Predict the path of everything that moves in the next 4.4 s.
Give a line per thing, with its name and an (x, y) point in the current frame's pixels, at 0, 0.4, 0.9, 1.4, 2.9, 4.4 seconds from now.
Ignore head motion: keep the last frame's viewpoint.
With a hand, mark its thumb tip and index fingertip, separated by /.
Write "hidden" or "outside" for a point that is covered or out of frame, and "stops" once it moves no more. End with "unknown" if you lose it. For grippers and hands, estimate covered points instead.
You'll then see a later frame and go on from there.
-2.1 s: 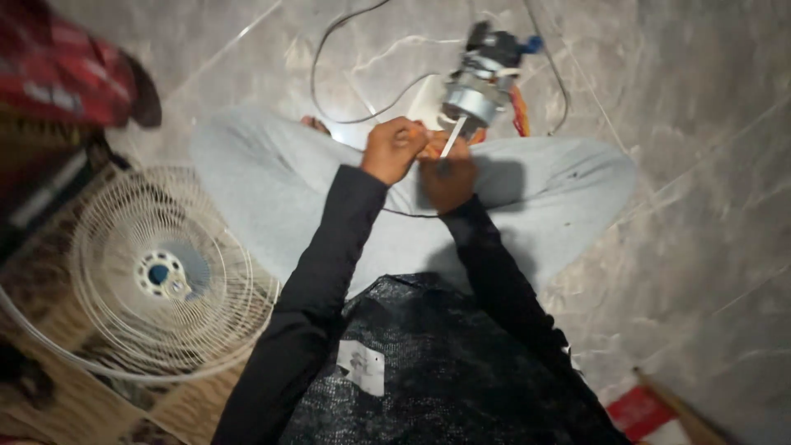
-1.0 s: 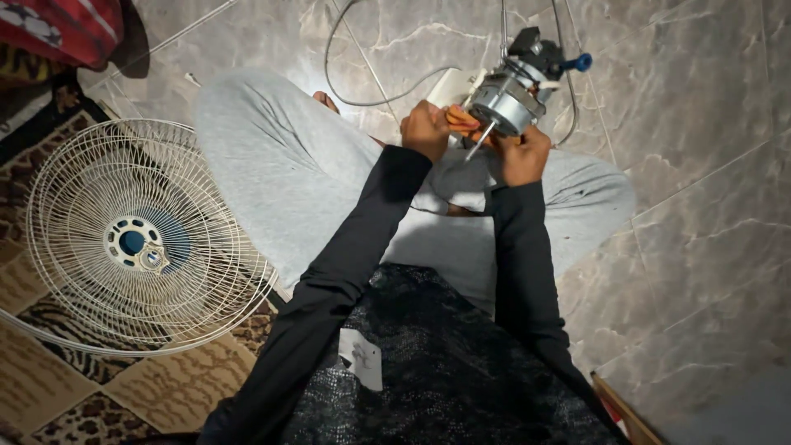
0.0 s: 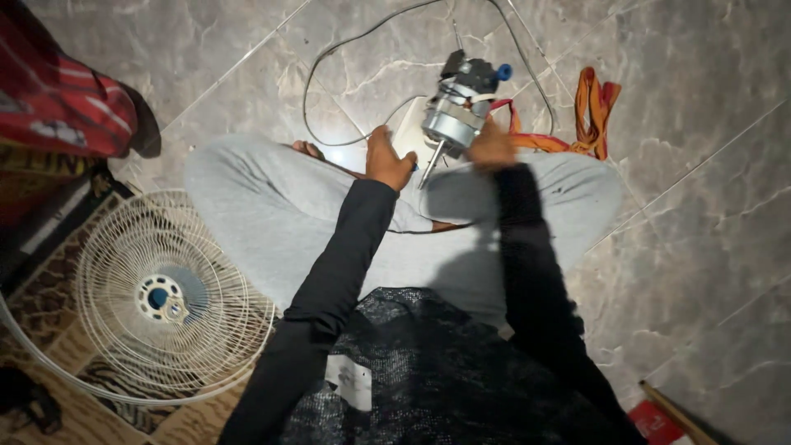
fan motor on white base: (457, 116) (444, 114) (462, 108) (459, 88) (393, 134) (448, 104)
white plastic motor housing: hidden outside outside outside outside (400, 21)
left hand: (414, 152)/(386, 129) (401, 139)/(377, 121) (477, 138)/(446, 52) (479, 112)/(429, 41) outside outside
right hand: (458, 141)/(474, 126) (423, 136)/(424, 121) (399, 137)/(417, 120) (391, 123)/(418, 101) (383, 149)/(413, 126) (446, 111)/(461, 25)

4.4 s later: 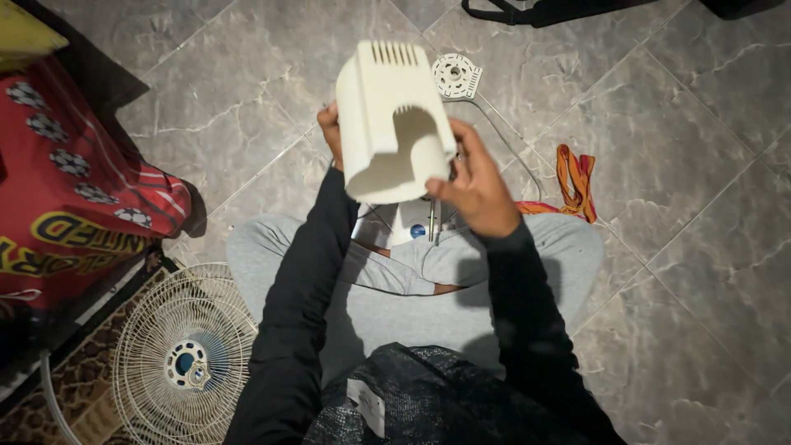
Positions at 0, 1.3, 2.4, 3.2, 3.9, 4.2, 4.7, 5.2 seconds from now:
white plastic motor housing: (392, 120) (479, 60) (443, 98) (447, 122) (451, 131) (454, 120) (463, 108) (489, 87)
left hand: (331, 102)/(355, 93) (462, 30)/outside (435, 107)/(412, 98) (438, 133)/(417, 118) (441, 140)/(425, 122) (444, 126)/(428, 118) (460, 106)/(451, 117) (508, 77)/(493, 75)
right hand: (430, 180)/(438, 120) (504, 33)/(488, 24) (457, 87)/(452, 86) (460, 118)/(461, 108) (464, 126)/(467, 112) (479, 109)/(464, 106) (508, 82)/(475, 86) (546, 61)/(509, 66)

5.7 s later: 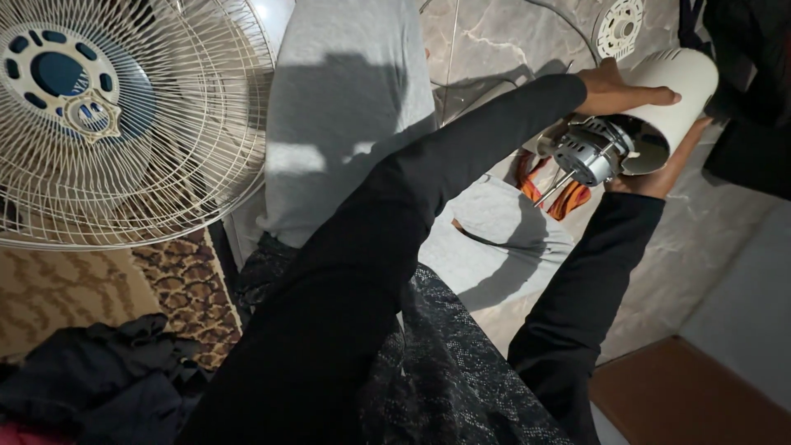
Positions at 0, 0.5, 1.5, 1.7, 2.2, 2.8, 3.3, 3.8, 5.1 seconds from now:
white plastic motor housing: (665, 105) (660, 101) (651, 100) (651, 100) (654, 104) (645, 108) (622, 110) (585, 106) (540, 85)
left hand: (677, 103)/(632, 75) (659, 102)/(632, 85) (645, 68)/(625, 82) (642, 72)/(610, 97) (665, 100)/(632, 93) (649, 125)/(617, 67) (617, 124)/(608, 61) (586, 112)/(585, 56) (532, 82)/(531, 41)
right hand: (711, 125)/(672, 90) (700, 136)/(662, 98) (651, 144)/(632, 114) (647, 142)/(630, 115) (667, 154)/(676, 121) (671, 155)/(644, 108) (643, 157)/(625, 116) (596, 146)/(583, 113) (560, 123)/(546, 93)

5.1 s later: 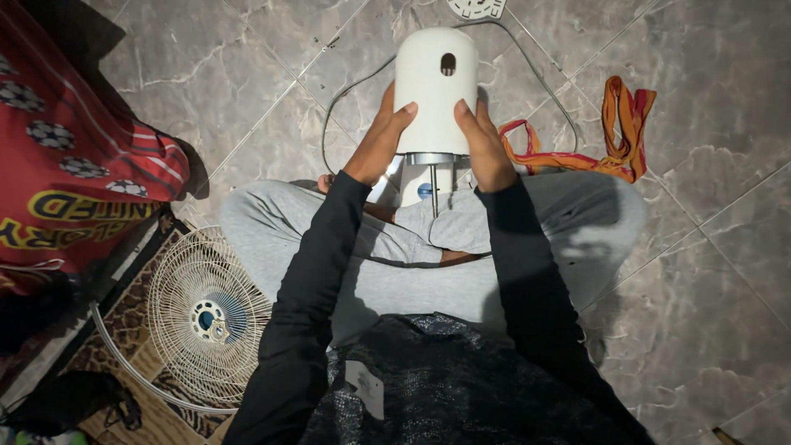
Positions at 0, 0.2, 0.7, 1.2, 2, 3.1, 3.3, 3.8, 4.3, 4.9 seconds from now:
fan motor on white base: (431, 159) (431, 159) (438, 154) (444, 156) (458, 146) (425, 168) (425, 168) (425, 168) (438, 156) (446, 140)
white plastic motor housing: (436, 91) (433, 89) (432, 90) (434, 88) (454, 82) (426, 99) stops
left hand: (411, 105)/(407, 74) (409, 104)/(397, 77) (422, 102)/(401, 77) (466, 97)/(426, 69) (518, 90)/(442, 39) (414, 99)/(401, 70) (407, 106)/(399, 76) (372, 108)/(389, 89) (403, 117)/(417, 130) (413, 110)/(412, 109)
right hand: (462, 104)/(452, 87) (470, 105)/(454, 90) (445, 173)/(436, 183) (492, 150)/(479, 166) (492, 143)/(485, 166) (465, 125)/(469, 95) (466, 137)/(463, 112) (496, 135)/(474, 129) (417, 179)/(454, 145) (430, 176)/(474, 119)

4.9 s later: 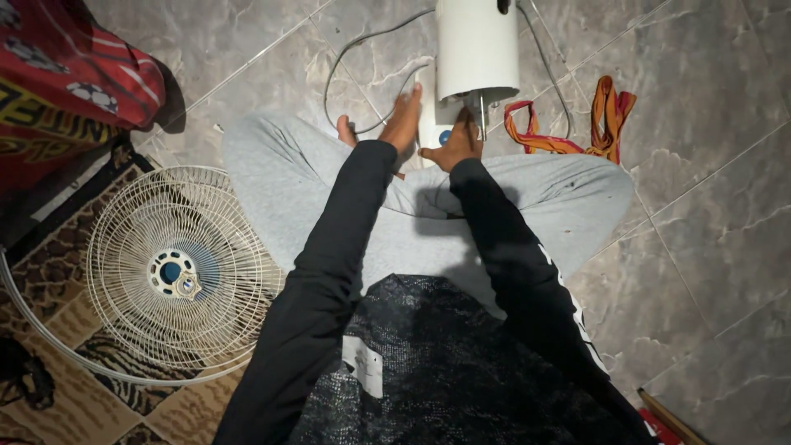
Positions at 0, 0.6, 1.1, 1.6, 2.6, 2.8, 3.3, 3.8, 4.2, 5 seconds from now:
fan motor on white base: (460, 109) (454, 106) (435, 93) (434, 89) (444, 90) (445, 91) (447, 102) (450, 111) (461, 129) (465, 152)
white plastic motor housing: (477, 44) (476, 30) (476, 28) (435, 35) (453, 31) (456, 31) (467, 32) (477, 33) stops
left hand: (420, 79)/(410, 82) (448, 109)/outside (428, 91)/outside (369, 13)/outside (391, 15)/(372, 12) (389, 17)/(375, 17) (394, 30)/(377, 12) (331, 18)/(351, 22) (341, 54)/(324, 48) (330, 56)/(323, 53)
right hand: (419, 152)/(467, 102) (413, 160)/(439, 114) (400, 162)/(436, 103) (398, 160)/(433, 102) (403, 162)/(440, 103) (404, 161)/(439, 103) (403, 163)/(438, 105) (409, 163)/(440, 114) (434, 154)/(454, 127) (452, 155)/(460, 142)

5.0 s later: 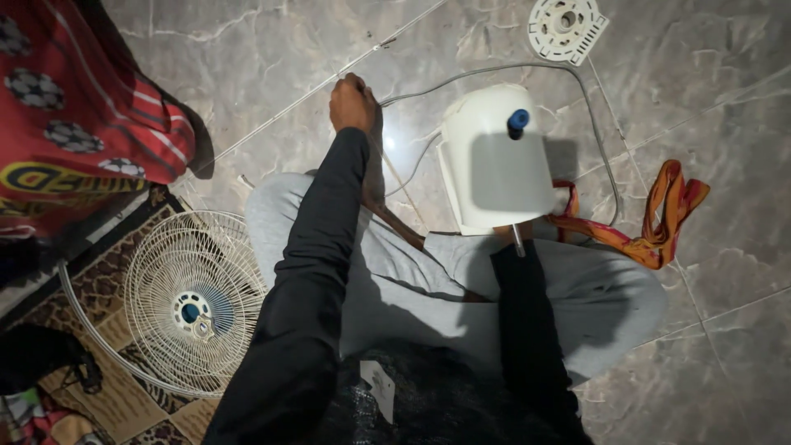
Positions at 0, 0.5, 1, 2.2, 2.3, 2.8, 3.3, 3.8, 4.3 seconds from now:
fan motor on white base: (488, 229) (514, 239) stops
round white slotted motor cover: (566, 25) (566, 25) (571, 44) (521, 264) (521, 261) (517, 251) (504, 230) (499, 214) (499, 214)
left hand: (367, 88)/(360, 85) (353, 86)/(346, 83) (349, 88)/(349, 88) (453, 89)/(435, 54) (450, 87)/(434, 56) (439, 86)/(427, 58) (434, 90)/(425, 59) stops
right hand: (486, 195)/(498, 182) (549, 107)/(558, 101) (580, 50)/(590, 23) (487, 240)/(511, 238) (486, 239)/(511, 235) (476, 233)/(509, 232) (461, 215)/(503, 215) (452, 200)/(493, 198) (452, 196)/(493, 193)

